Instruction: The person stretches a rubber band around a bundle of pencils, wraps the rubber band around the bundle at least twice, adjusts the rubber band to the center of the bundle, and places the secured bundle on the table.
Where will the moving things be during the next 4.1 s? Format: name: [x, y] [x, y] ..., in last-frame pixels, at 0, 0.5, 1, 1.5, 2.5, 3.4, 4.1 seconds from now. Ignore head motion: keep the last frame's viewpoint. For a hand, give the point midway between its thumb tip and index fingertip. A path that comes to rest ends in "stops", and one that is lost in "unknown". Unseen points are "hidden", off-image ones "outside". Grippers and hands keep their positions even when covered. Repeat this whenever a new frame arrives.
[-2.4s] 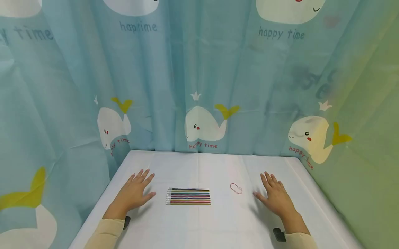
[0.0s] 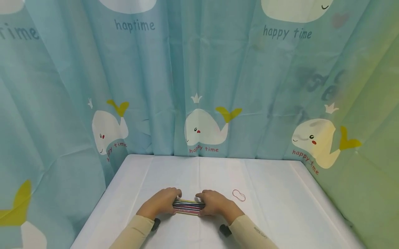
bundle of colored pencils: [188, 207] [187, 207] [187, 208] [187, 209] [190, 200] [194, 187] [196, 182]
left hand: [177, 207] [178, 208] [177, 210] [176, 213] [183, 198] [182, 183] [182, 179]
right hand: [197, 207] [198, 210] [198, 210] [196, 212] [199, 200] [204, 187] [216, 166]

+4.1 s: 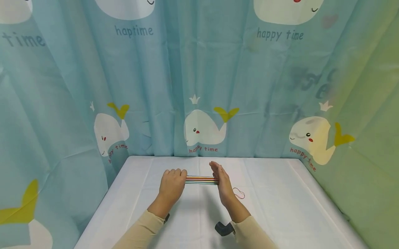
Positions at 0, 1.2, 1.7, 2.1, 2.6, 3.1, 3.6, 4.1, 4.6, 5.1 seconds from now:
red rubber band: [239, 193] [239, 193] [239, 193] [239, 193] [239, 193] [239, 193] [237, 192] [235, 191] [231, 184] [231, 179]
left hand: [182, 178] [191, 184] [185, 179] [183, 179] [194, 182] [191, 180] [182, 176] [176, 174] [176, 175] [177, 178]
right hand: [215, 164] [206, 186] [211, 180] [207, 180] [209, 180] [210, 178] [221, 176] [237, 195] [235, 188] [237, 175]

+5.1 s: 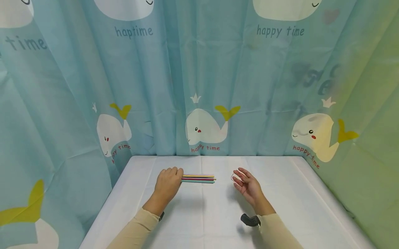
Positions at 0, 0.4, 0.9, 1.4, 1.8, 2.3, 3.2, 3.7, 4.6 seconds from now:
bundle of colored pencils: [191, 178] [192, 179] [194, 180] [197, 173] [192, 168] [191, 167] [199, 172] stops
red rubber band: [233, 177] [225, 181] [213, 181] [198, 182] [199, 181] [194, 175] [195, 182] [200, 186] [210, 182]
left hand: [179, 177] [179, 178] [181, 178] [184, 175] [179, 172] [179, 169] [188, 175] [189, 178] [188, 174]
right hand: [239, 173] [225, 174] [212, 174] [191, 197] [202, 183] [200, 191] [197, 195] [205, 202] [214, 181]

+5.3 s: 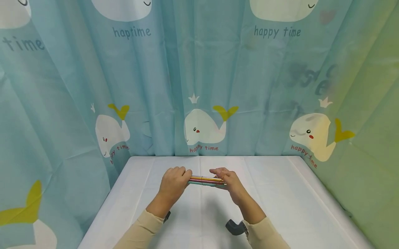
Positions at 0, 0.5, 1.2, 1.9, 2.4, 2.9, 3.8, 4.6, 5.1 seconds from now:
bundle of colored pencils: [199, 180] [206, 189] [197, 168] [196, 179] [200, 184] [199, 187] [202, 184] [203, 186] [202, 182]
red rubber band: [204, 181] [211, 189] [207, 172] [207, 179] [209, 184] [206, 187] hidden hidden [204, 182]
left hand: [190, 179] [194, 181] [184, 171] [185, 176] [189, 178] [188, 184] [193, 179] [195, 182] [191, 179]
right hand: [211, 173] [207, 187] [217, 173] [217, 176] [212, 179] [223, 170] [206, 188] [207, 189] [213, 184]

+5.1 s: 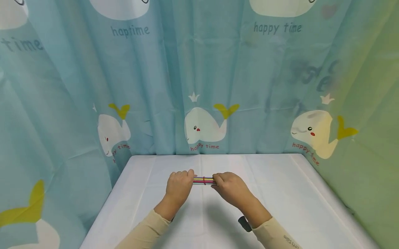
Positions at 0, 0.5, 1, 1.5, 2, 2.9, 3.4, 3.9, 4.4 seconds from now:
bundle of colored pencils: [203, 181] [204, 182] [203, 177] [206, 180] [205, 183] [208, 198] stops
red rubber band: [204, 181] [204, 179] [203, 177] [204, 180] [205, 183] [209, 198] stops
left hand: [191, 178] [194, 180] [189, 174] [193, 179] [198, 187] [200, 201] [200, 202] [199, 200] [182, 180]
right hand: [213, 182] [207, 184] [211, 180] [202, 181] [209, 183] [217, 202] [219, 201] [218, 201] [238, 181]

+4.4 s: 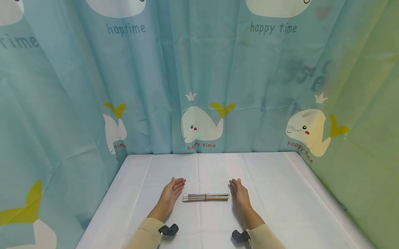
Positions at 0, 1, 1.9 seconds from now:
left hand: [179, 179] [183, 182] [188, 186]
right hand: [234, 180] [221, 184] [220, 188]

